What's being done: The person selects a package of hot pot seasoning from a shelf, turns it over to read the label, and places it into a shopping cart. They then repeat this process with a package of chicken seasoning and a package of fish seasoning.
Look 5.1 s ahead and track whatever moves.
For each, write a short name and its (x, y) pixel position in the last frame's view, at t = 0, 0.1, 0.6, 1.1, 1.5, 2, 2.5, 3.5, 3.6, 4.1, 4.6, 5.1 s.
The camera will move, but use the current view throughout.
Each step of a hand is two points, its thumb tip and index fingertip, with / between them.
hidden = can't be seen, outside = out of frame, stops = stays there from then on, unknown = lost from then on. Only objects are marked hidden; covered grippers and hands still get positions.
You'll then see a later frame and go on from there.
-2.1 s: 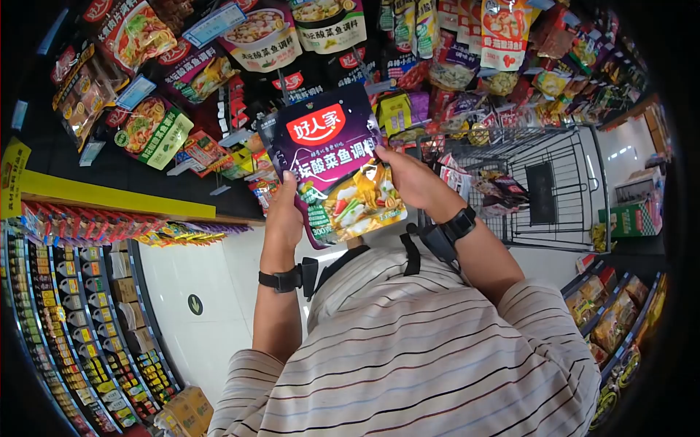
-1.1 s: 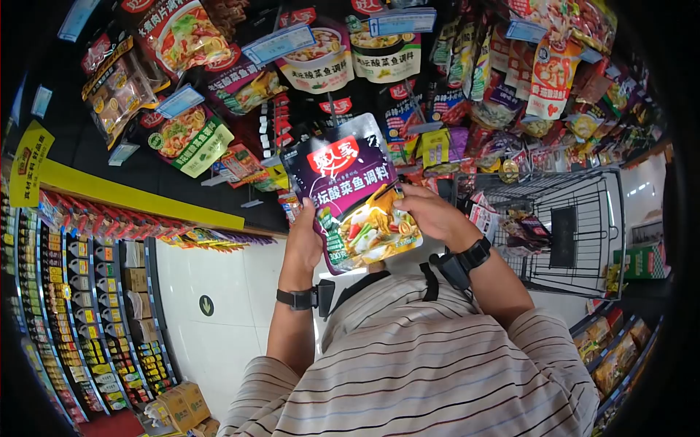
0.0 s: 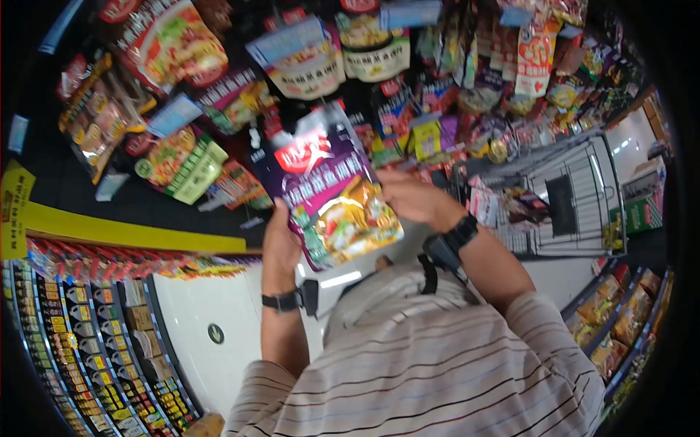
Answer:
purple fish seasoning pouch: (328, 188) (321, 187) (287, 174) (272, 150) (257, 152) (227, 151) (217, 150) (228, 130) (228, 121) (230, 105) (236, 101) (236, 101)
left hand: (279, 197)/(300, 189) (275, 197)/(295, 187) (229, 181)/(242, 168) (156, 145)/(169, 128) (137, 150)/(156, 136) (125, 146)/(144, 142) (125, 147)/(141, 134) (176, 169)/(195, 161) (189, 178)/(208, 170) (257, 200)/(276, 198) (430, 205)/(425, 213) (475, 213)/(468, 221)
right hand: (377, 197)/(351, 182) (364, 186)/(345, 178) (301, 154)/(295, 155) (291, 117)/(287, 133) (274, 117)/(271, 132) (254, 109)/(246, 124) (239, 113)/(232, 127) (239, 83)/(235, 86) (235, 76)/(237, 84) (282, 104)/(282, 102) (504, 184)/(497, 183) (549, 222)/(543, 225)

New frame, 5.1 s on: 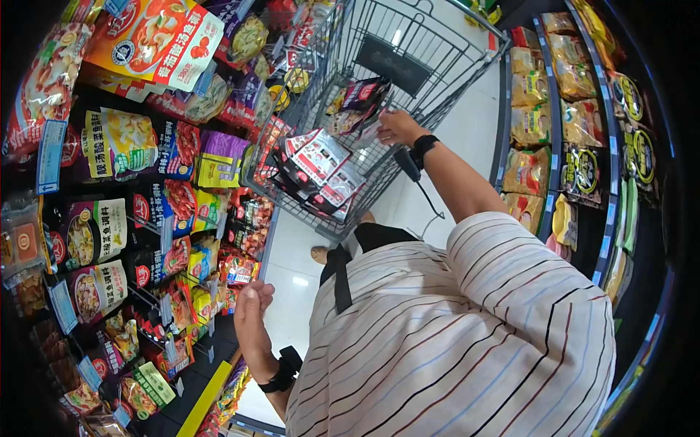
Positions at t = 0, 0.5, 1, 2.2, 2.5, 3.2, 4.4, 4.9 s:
black, magenta and cream spicy fish seasoning pouch: hidden (356, 121) (361, 125) (224, 256) (188, 298) (169, 316) (175, 317) (176, 316)
left hand: (249, 291)/(261, 284) (264, 290)/(274, 283) (270, 288)/(279, 281) (176, 305)/(171, 259) (162, 325)/(172, 299) (158, 349)/(159, 325) (164, 354)/(165, 333) (166, 353)/(169, 331)
right hand: (379, 116)/(379, 121) (368, 119)/(373, 124) (378, 121)/(377, 128) (269, 179)/(236, 204) (138, 257)/(137, 266) (166, 312)/(169, 304) (172, 294)/(178, 294) (170, 293)/(176, 293)

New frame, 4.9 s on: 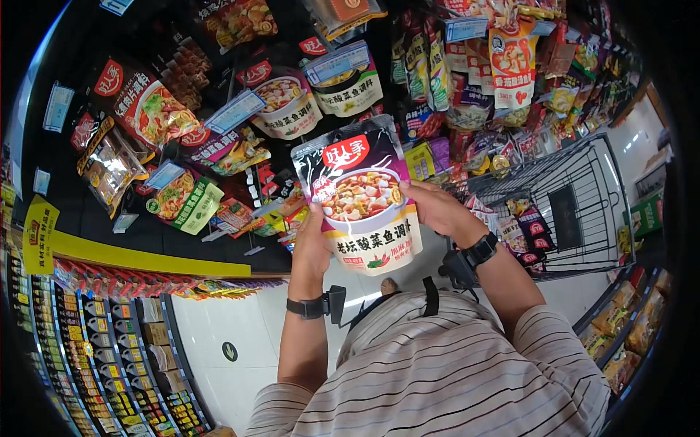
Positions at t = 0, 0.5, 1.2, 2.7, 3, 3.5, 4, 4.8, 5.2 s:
black, magenta and cream spicy fish seasoning pouch: (359, 197) (358, 196) (353, 193) (301, 169) (287, 163) (286, 155) (287, 144) (286, 113) (282, 112)
long blue price tag holder: (234, 111) (234, 111) (234, 111) (224, 109) (219, 109) (228, 105) (239, 114) (339, 63) (339, 63)
right hand: (403, 181)/(388, 186) (401, 180)/(385, 186) (395, 176)/(378, 186) (330, 150)/(320, 161) (311, 141)/(300, 153) (309, 131)/(298, 141) (306, 119)/(297, 130) (304, 106)/(306, 108) (424, 193)/(413, 198)

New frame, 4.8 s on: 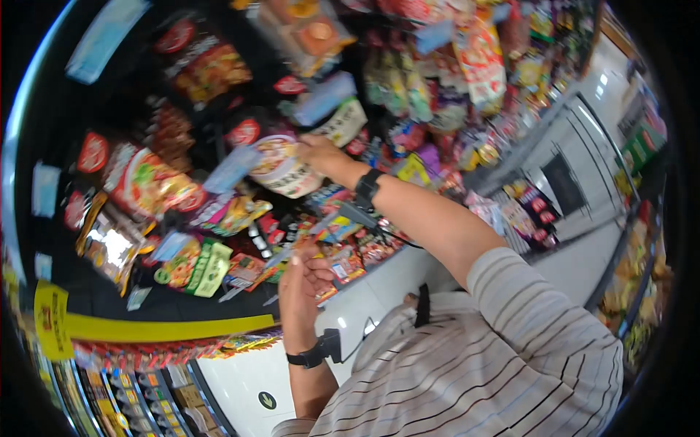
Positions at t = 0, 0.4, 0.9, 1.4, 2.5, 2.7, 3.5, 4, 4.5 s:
purple fish seasoning pouch: hidden (534, 201) (534, 201) (534, 195) (546, 176) (559, 173) (403, 200) (369, 214) (366, 196)
left hand: (293, 258)/(315, 252) (377, 253)/(386, 254) (464, 242)/(461, 248) (486, 246)/(478, 259) (499, 227)/(486, 232) (528, 213)/(515, 187) (376, 223)/(396, 209) (322, 243)/(346, 224) (348, 251)/(336, 230)
right hand: (293, 148)/(294, 150) (430, 206)/(420, 214) (551, 202)/(545, 203) (548, 202)/(544, 207) (551, 163)/(550, 166) (571, 159)/(568, 164) (466, 196)/(449, 196) (417, 210)/(404, 206) (412, 208)/(401, 208)

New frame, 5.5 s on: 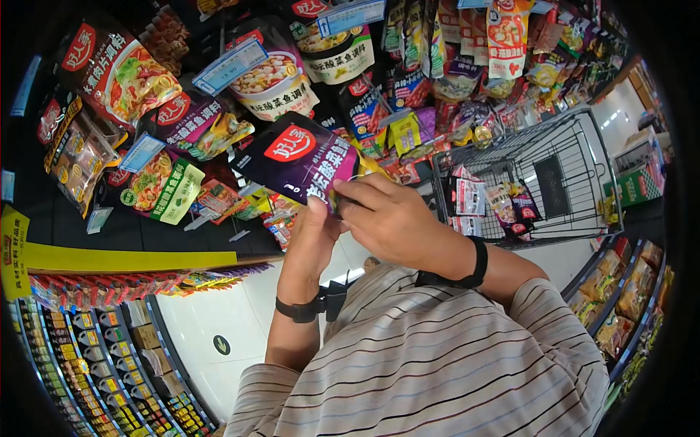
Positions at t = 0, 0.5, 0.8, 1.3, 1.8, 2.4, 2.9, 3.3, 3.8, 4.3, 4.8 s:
purple fish seasoning pouch: (312, 166) (322, 175) (314, 182) (303, 189) (294, 186) (282, 172) (279, 165) (275, 166) (263, 167) (205, 174) (187, 173)
small blue price tag holder: (142, 153) (142, 153) (142, 153) (142, 153) (142, 153) (142, 153) (143, 154) (139, 156) (134, 156) (129, 153) (127, 153)
left hand: (309, 195)/(342, 175) (296, 192)/(311, 177) (278, 202)/(295, 184) (259, 204)/(280, 191) (249, 204)/(271, 190) (154, 189)/(173, 167) (124, 187)/(145, 167) (120, 191)/(138, 176) (114, 188)/(134, 175) (102, 179)/(120, 171) (102, 180)/(122, 171)
right hand: (356, 226)/(350, 209) (354, 208)/(349, 191) (369, 152)/(368, 132) (339, 165)/(328, 168) (333, 157)/(321, 165) (320, 149)/(312, 153) (317, 143)/(308, 146) (312, 139)/(300, 147) (298, 138)/(288, 149) (230, 152)/(225, 168) (207, 148)/(205, 166)

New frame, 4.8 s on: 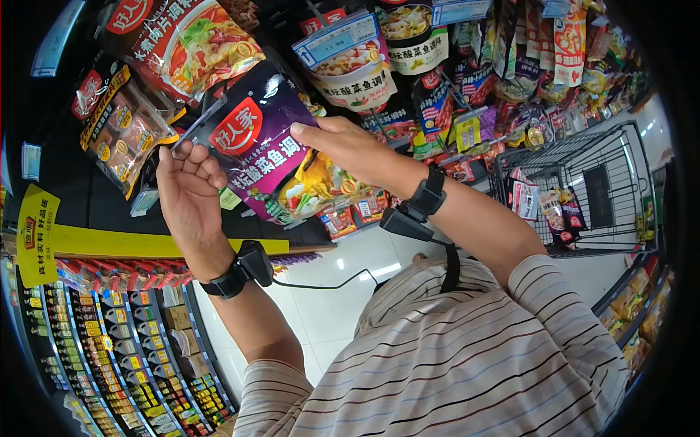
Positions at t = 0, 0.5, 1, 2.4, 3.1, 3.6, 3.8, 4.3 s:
purple fish seasoning pouch: (268, 153) (270, 148) (264, 117) (268, 110) stops
purple fish seasoning pouch: hidden hidden hidden (584, 204) (561, 211) (580, 196) (594, 189) (616, 181)
small blue price tag holder: (197, 125) (198, 124) (196, 126) (214, 127) stops
left hand: (158, 156)/(186, 146) (159, 156)/(189, 145) (162, 157)/(191, 148) (493, 199)/(492, 208) (529, 219)/(521, 228) (534, 219)/(526, 228) (546, 211)/(536, 218) (593, 201)/(592, 168)
right hand: (297, 127)/(288, 147) (292, 120)/(286, 141) (285, 89)/(287, 106) (595, 200)/(591, 200) (557, 235)/(559, 230) (584, 199)/(581, 199) (602, 183)/(598, 184) (644, 185)/(640, 182)

